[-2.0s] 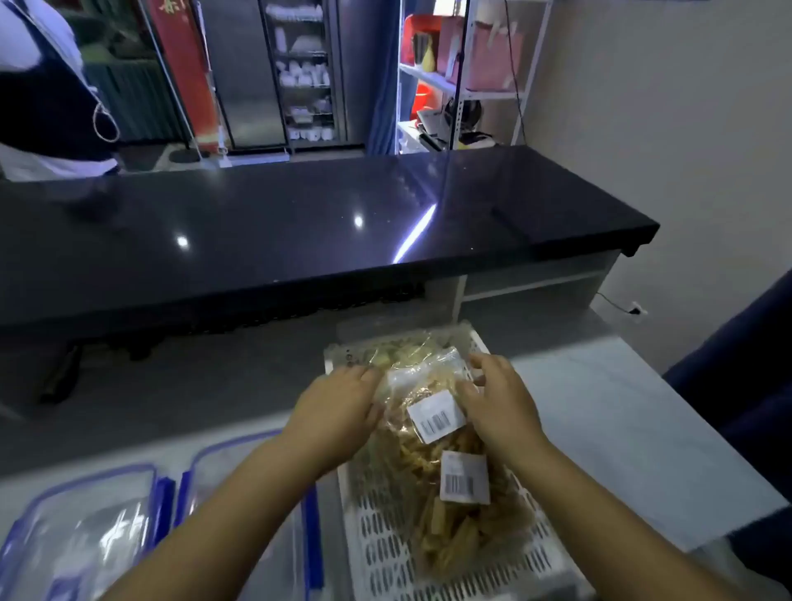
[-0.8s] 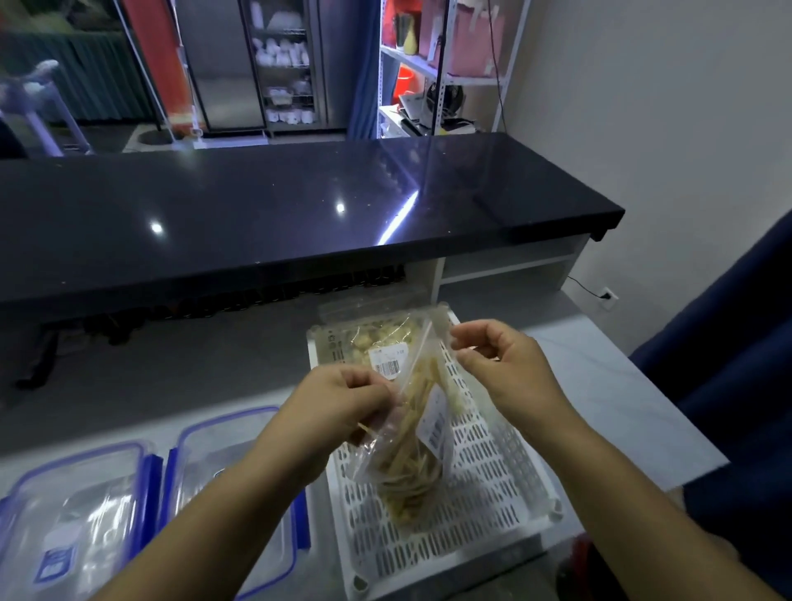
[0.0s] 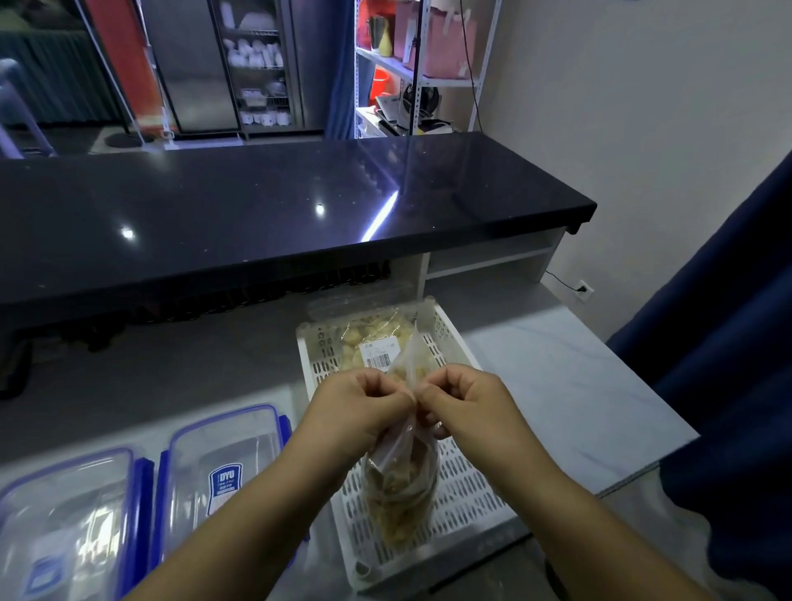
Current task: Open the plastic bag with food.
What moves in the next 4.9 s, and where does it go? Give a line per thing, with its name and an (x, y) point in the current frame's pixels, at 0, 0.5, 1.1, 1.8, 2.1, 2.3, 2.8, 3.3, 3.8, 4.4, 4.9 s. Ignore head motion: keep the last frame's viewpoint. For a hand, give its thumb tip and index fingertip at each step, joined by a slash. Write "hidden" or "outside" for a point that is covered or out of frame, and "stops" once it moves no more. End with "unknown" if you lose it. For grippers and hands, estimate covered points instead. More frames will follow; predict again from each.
clear zip bag of yellow food strips: (402, 465) (402, 467) (400, 446) (404, 443) (397, 443) (382, 451) (346, 475) (357, 455) stops
clear zip bag of pale round food pieces: (371, 338) (371, 338) (371, 338) (371, 338) (371, 338) (371, 338) (371, 338) (383, 362) (380, 353) (375, 336) (398, 331)
left hand: (408, 403)/(410, 409) (414, 399)/(408, 406) (357, 374)/(361, 384) (323, 387)/(322, 401) (306, 429)/(299, 443) (291, 440)/(284, 453) (233, 451)/(218, 469) (279, 323)/(270, 343) (321, 307)/(321, 298) (338, 283)/(340, 291) (405, 276)/(403, 282)
right hand: (413, 391)/(413, 403) (408, 387)/(406, 401) (448, 391)/(448, 401) (466, 383)/(474, 402) (442, 382)/(455, 397) (407, 389)/(425, 404) (300, 400)/(340, 425) (401, 316)/(406, 328) (394, 308)/(399, 320) (397, 287)/(402, 293) (423, 277)/(419, 283)

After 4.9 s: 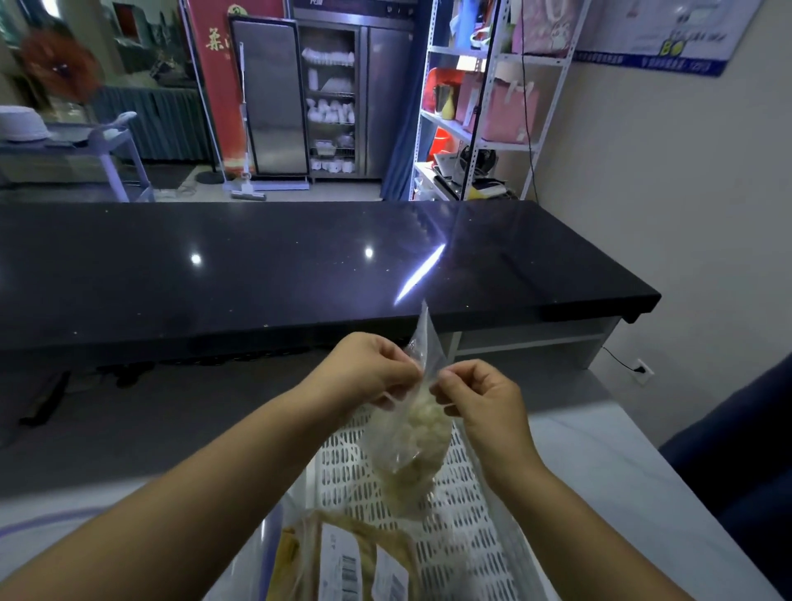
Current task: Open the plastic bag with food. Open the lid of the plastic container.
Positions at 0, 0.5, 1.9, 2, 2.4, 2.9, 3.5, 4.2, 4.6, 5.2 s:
clear zip bag of pale round food pieces: (410, 427) (414, 433) (420, 418) (420, 417) (441, 414) (411, 414) (394, 433) (427, 403) stops
left hand: (422, 373)/(418, 381) (444, 398)/(430, 397) (382, 341)/(374, 353) (365, 327)/(355, 337) (379, 351)/(365, 359) (304, 379)/(296, 396) (133, 471)/(128, 481) outside/(135, 550) outside/(144, 566) outside
right hand: (442, 374)/(437, 381) (434, 382)/(432, 394) (482, 379)/(478, 370) (511, 366)/(506, 355) (506, 355)/(509, 350) (411, 344)/(420, 343) (294, 373)/(290, 378) (127, 474)/(114, 493) (104, 494)/(85, 515) (74, 597)/(111, 582)

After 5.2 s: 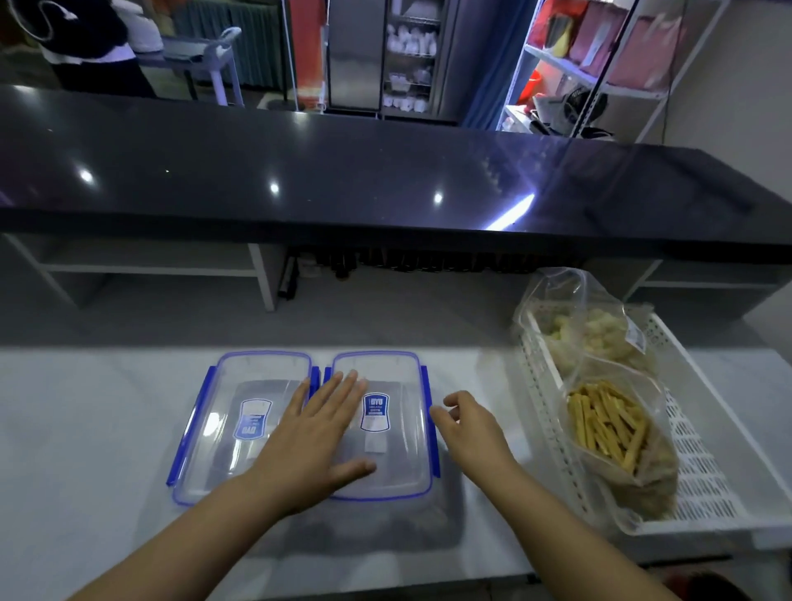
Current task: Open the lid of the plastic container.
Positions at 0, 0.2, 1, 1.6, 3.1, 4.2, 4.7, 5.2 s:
clear container lid with blue rim: (376, 424) (374, 422) (394, 423) (395, 414) (394, 340) stops
clear container lid with blue rim: (247, 425) (247, 425) (247, 425) (247, 425) (247, 425) (185, 431) (184, 424) (191, 284)
clear plastic container with blue latches: (376, 442) (374, 442) (396, 442) (397, 433) (389, 455) stops
left hand: (380, 461)/(365, 372) (345, 431)/(326, 362) (323, 399)/(342, 419) (360, 401)/(332, 374) (263, 378)/(266, 357) (118, 410)/(139, 404) (123, 402)/(155, 373) (160, 403)/(159, 355)
right hand: (433, 402)/(440, 401) (419, 401)/(422, 416) (454, 396)/(447, 425) (443, 410)/(437, 400) (385, 335)/(366, 335) (286, 406)/(269, 418) (256, 411)/(259, 394) (225, 278)/(207, 263)

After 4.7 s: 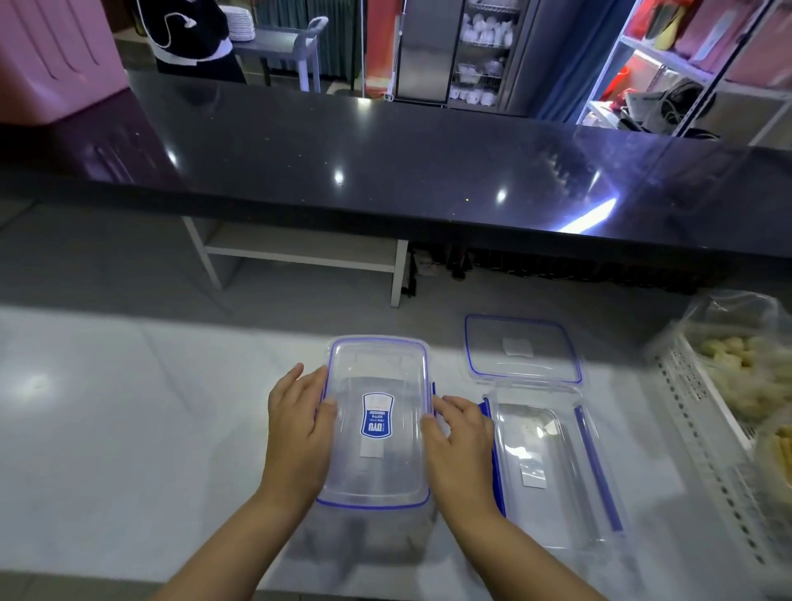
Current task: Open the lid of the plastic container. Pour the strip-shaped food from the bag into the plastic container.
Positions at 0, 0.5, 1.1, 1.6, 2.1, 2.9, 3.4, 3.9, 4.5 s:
clear zip bag of yellow food strips: (777, 456) (777, 456) (777, 456) (777, 456) (777, 456) outside outside (729, 413) (662, 463)
clear container lid with blue rim: (376, 421) (399, 285) (385, 332) (386, 340) stops
left hand: (326, 394)/(335, 366) (328, 394)/(323, 346) (327, 408)/(326, 357) (387, 368)/(389, 326) (657, 420)/(663, 371) outside outside outside (660, 431)/(677, 443)
right hand: (429, 414)/(425, 396) (432, 282)/(425, 266) (389, 354)/(385, 351) (475, 343)/(462, 337) outside outside outside outside/(774, 384) (756, 513)/(717, 437)

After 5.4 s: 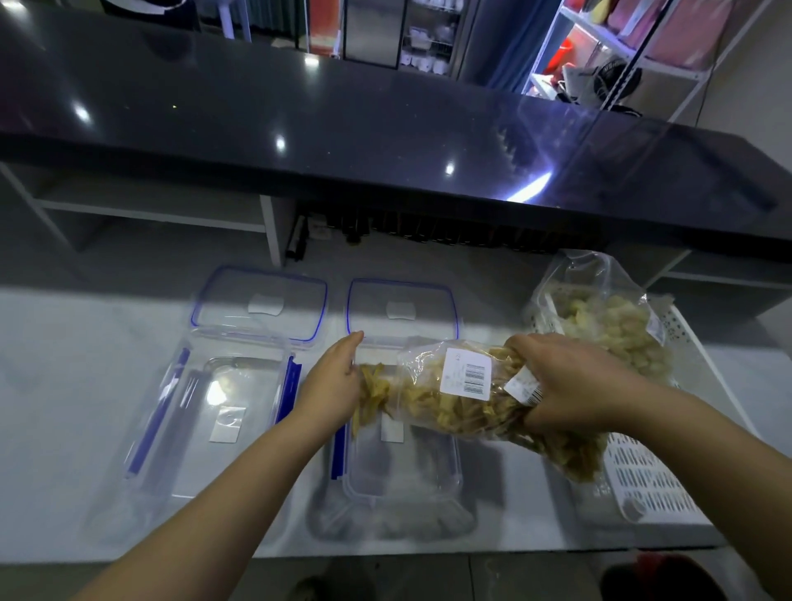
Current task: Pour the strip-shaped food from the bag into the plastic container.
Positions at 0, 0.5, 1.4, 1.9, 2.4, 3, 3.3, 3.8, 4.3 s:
clear zip bag of yellow food strips: (483, 397) (491, 398) (481, 375) (515, 381) (508, 423) (517, 422) (496, 403) (479, 422) (481, 420)
left hand: (354, 363)/(360, 326) (351, 363)/(359, 325) (350, 362)/(358, 331) (343, 353)/(358, 327) (341, 360)/(352, 333) (332, 362)/(346, 334) (329, 357)/(340, 328) (465, 419)/(458, 342) (416, 419)/(433, 399)
right hand: (515, 417)/(503, 360) (521, 410)/(505, 353) (495, 385)/(493, 336) (540, 394)/(526, 342) (527, 433)/(515, 389) (530, 431)/(511, 381) (511, 418)/(501, 375) (460, 426)/(456, 362) (491, 416)/(547, 366)

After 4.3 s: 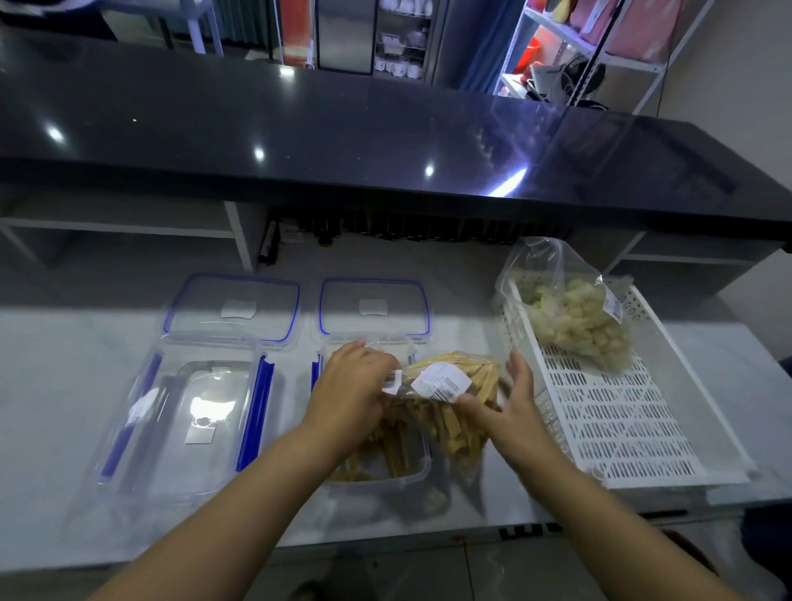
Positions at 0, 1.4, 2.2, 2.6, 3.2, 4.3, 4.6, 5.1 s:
clear zip bag of yellow food strips: (445, 403) (454, 362) (459, 352) (478, 373) (504, 379) (457, 335) (458, 336) (477, 341)
left hand: (382, 405)/(396, 385) (367, 343)/(364, 308) (360, 337)/(362, 315) (369, 359)/(372, 341) (384, 383)/(389, 362) (352, 306)/(357, 292) (357, 310)/(364, 296) (377, 318)/(381, 304)
right hand: (450, 396)/(505, 347) (500, 314)/(499, 322) (497, 299)/(492, 320) (511, 309)/(509, 336) (531, 305)/(533, 335) (498, 275)/(495, 302) (500, 278)/(497, 305) (522, 279)/(518, 306)

